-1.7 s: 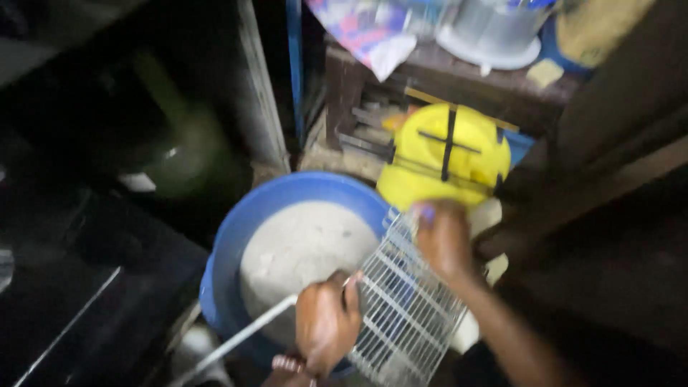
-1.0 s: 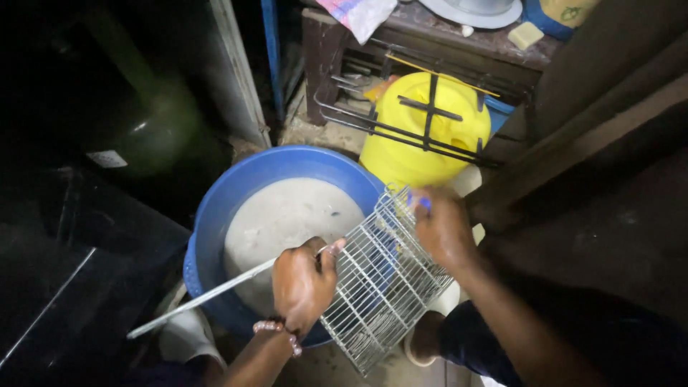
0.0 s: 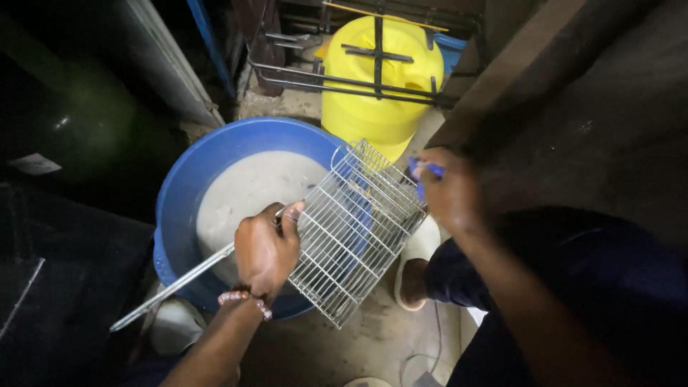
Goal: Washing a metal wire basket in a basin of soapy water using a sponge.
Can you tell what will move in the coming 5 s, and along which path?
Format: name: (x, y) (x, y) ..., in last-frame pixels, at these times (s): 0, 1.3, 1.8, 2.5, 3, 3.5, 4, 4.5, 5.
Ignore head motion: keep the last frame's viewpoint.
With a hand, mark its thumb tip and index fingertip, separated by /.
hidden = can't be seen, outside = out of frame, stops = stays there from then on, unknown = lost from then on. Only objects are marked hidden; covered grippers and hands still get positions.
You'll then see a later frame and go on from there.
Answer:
metal wire basket with long handle: (353, 233) (352, 223) (353, 221) (349, 223) (353, 224) (351, 220) (355, 222) (348, 219) (336, 198)
blue scrubbing sponge: (425, 174) (425, 175) (418, 166) (398, 177) (386, 201) (405, 173) (355, 246) (344, 258) (332, 281)
left hand: (297, 203)/(291, 228) (288, 199)/(286, 224) (293, 199)/(288, 222) (295, 198)/(291, 223) (300, 197)/(296, 221) (297, 198)/(294, 223) (291, 196)/(291, 223) (291, 202)/(292, 215) (277, 199)/(279, 217)
right hand: (413, 167)/(415, 158) (432, 161)/(442, 145) (432, 153)/(438, 145) (406, 183)/(409, 171) (404, 178)/(410, 190) (409, 175)/(411, 170) (376, 244)/(376, 245) (376, 265)/(376, 266) (353, 287)/(346, 280)

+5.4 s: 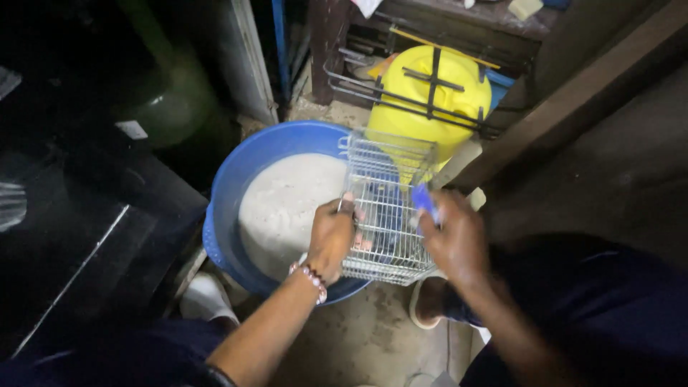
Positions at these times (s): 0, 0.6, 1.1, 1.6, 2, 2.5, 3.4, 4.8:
metal wire basket with long handle: (389, 210) (358, 176) (336, 141) (324, 121) (346, 123) (355, 123) (388, 173) (404, 231)
blue scrubbing sponge: (424, 201) (394, 220) (381, 195) (350, 224) (384, 181) (369, 149) (371, 189) (384, 163)
left hand: (350, 199)/(364, 219) (348, 198)/(358, 213) (321, 176)/(327, 185) (320, 161)/(320, 162) (333, 144)/(345, 155) (356, 142)/(369, 162) (353, 151)/(387, 172) (363, 203)/(377, 207)
right hand: (424, 215)/(428, 200) (403, 230)/(402, 223) (388, 209)/(384, 193) (360, 229)/(350, 226) (386, 189)/(384, 186) (376, 157)/(384, 179) (367, 194)/(364, 198) (390, 171)/(381, 179)

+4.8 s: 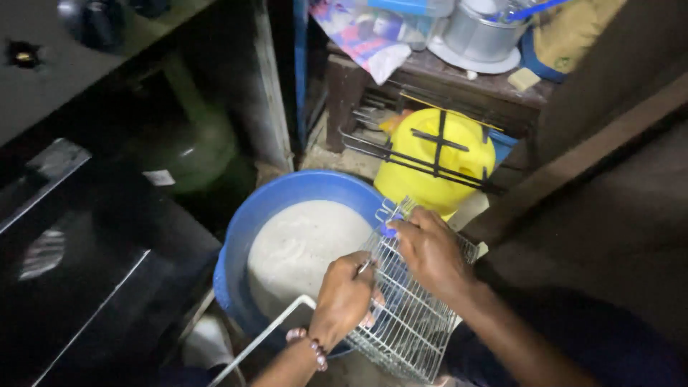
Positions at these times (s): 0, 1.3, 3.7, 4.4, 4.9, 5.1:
metal wire basket with long handle: (411, 296) (396, 303) (396, 308) (405, 309) (400, 310) (400, 302)
blue scrubbing sponge: (391, 227) (414, 226) (442, 270) (446, 298) (469, 272) (472, 278)
left hand: (371, 267)/(384, 269) (355, 274)/(357, 275) (362, 262)/(353, 268) stops
right hand: (398, 235)/(389, 241) (420, 232)/(407, 223) (442, 284)/(439, 264) (444, 299)/(446, 305) (475, 277)/(475, 286) (480, 274)/(478, 282)

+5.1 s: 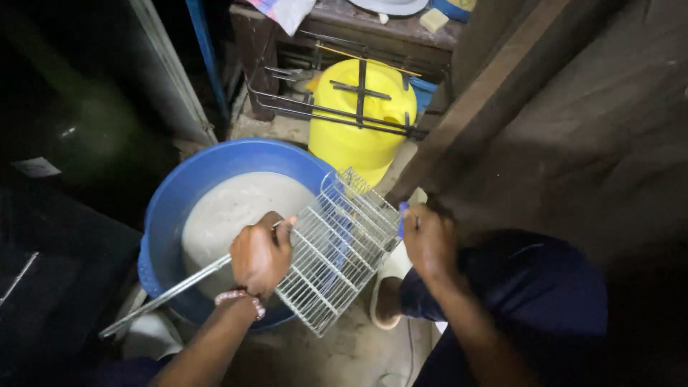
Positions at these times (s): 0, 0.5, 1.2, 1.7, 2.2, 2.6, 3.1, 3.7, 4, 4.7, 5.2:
metal wire basket with long handle: (337, 252) (339, 244) (337, 239) (339, 238) (342, 239) (339, 238) (334, 241) (332, 232) (330, 221) (335, 224) (339, 231)
blue scrubbing sponge: (403, 218) (334, 303) (396, 282) (382, 281) (387, 286) (384, 251) (344, 211) (308, 228) (295, 228) (318, 248) (322, 292)
left hand: (292, 219)/(287, 230) (294, 215)/(285, 228) (287, 215)/(285, 226) (290, 214)/(284, 227) (293, 216)/(291, 226) (294, 217)/(295, 226) (289, 229)/(299, 226) (280, 224)/(296, 226) (286, 220)/(301, 233) (284, 219)/(293, 217) (285, 225)/(298, 227)
right hand: (409, 213)/(408, 221) (345, 308)/(335, 310) (384, 252)/(382, 235) (381, 250)/(386, 256) (378, 252)/(386, 255) (373, 229)/(366, 227) (349, 215)/(346, 209) (315, 237)/(304, 239) (309, 240)/(295, 235) (328, 250)/(326, 255) (338, 290)/(330, 292)

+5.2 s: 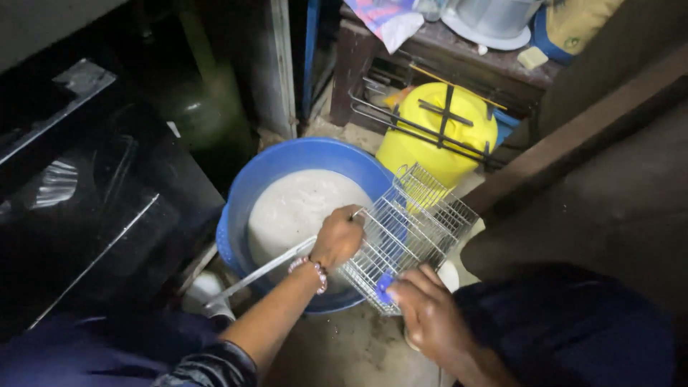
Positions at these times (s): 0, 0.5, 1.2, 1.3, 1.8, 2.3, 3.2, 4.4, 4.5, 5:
metal wire basket with long handle: (406, 236) (421, 248) (411, 271) (405, 277) (404, 283) (398, 279) (419, 286) (431, 288) (424, 286) (426, 283)
blue scrubbing sponge: (385, 288) (491, 216) (475, 218) (464, 218) (449, 223) (451, 227) (421, 244) (468, 215) (434, 224) (429, 226)
left hand: (358, 219)/(368, 224) (359, 215)/(383, 223) (348, 231)/(366, 244) (343, 241)/(361, 250) (350, 260)/(370, 271) (382, 235)/(354, 247) (395, 229)/(395, 249) (408, 232)/(392, 250) (405, 231)/(393, 249) (385, 221)/(385, 247)
right hand: (401, 290)/(392, 290) (497, 211)/(493, 209) (488, 212)/(478, 216) (476, 214)/(467, 218) (450, 215)/(447, 220) (461, 217)/(455, 220) (422, 249)/(419, 244) (464, 219)/(457, 229) (455, 224)/(447, 232) (434, 233)/(426, 241)

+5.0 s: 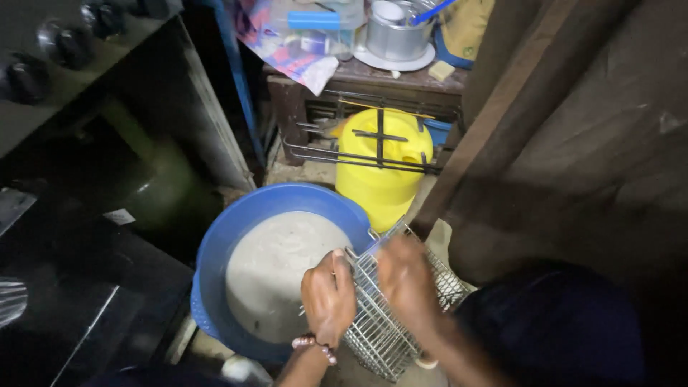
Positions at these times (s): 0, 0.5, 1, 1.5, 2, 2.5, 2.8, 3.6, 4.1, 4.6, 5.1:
metal wire basket with long handle: (389, 303) (392, 308) (408, 290) (405, 283) (404, 280) (406, 277) (410, 279) (410, 281) (411, 276) (411, 269) (399, 279)
blue scrubbing sponge: (375, 249) (389, 259) (398, 259) (379, 267) (362, 295) (379, 284) (394, 274) (367, 279) (370, 269) (392, 273) (428, 253)
left hand: (335, 256)/(346, 279) (330, 255)/(350, 266) (341, 291)/(355, 297) (351, 283)/(364, 289) (350, 285)/(368, 276) (354, 280)/(370, 276) (352, 282)/(368, 277) (342, 271)/(357, 272) (346, 268)/(358, 278) (344, 274)/(362, 273) (345, 266)/(359, 262)
right hand: (381, 255)/(377, 264) (380, 259)/(381, 275) (390, 253)/(387, 248) (371, 269)/(365, 268) (372, 266)/(366, 266) (384, 259)/(381, 264) (396, 254)/(385, 257) (390, 274)/(376, 276) (387, 263)/(380, 267) (382, 259)/(378, 265) (425, 235)/(423, 227)

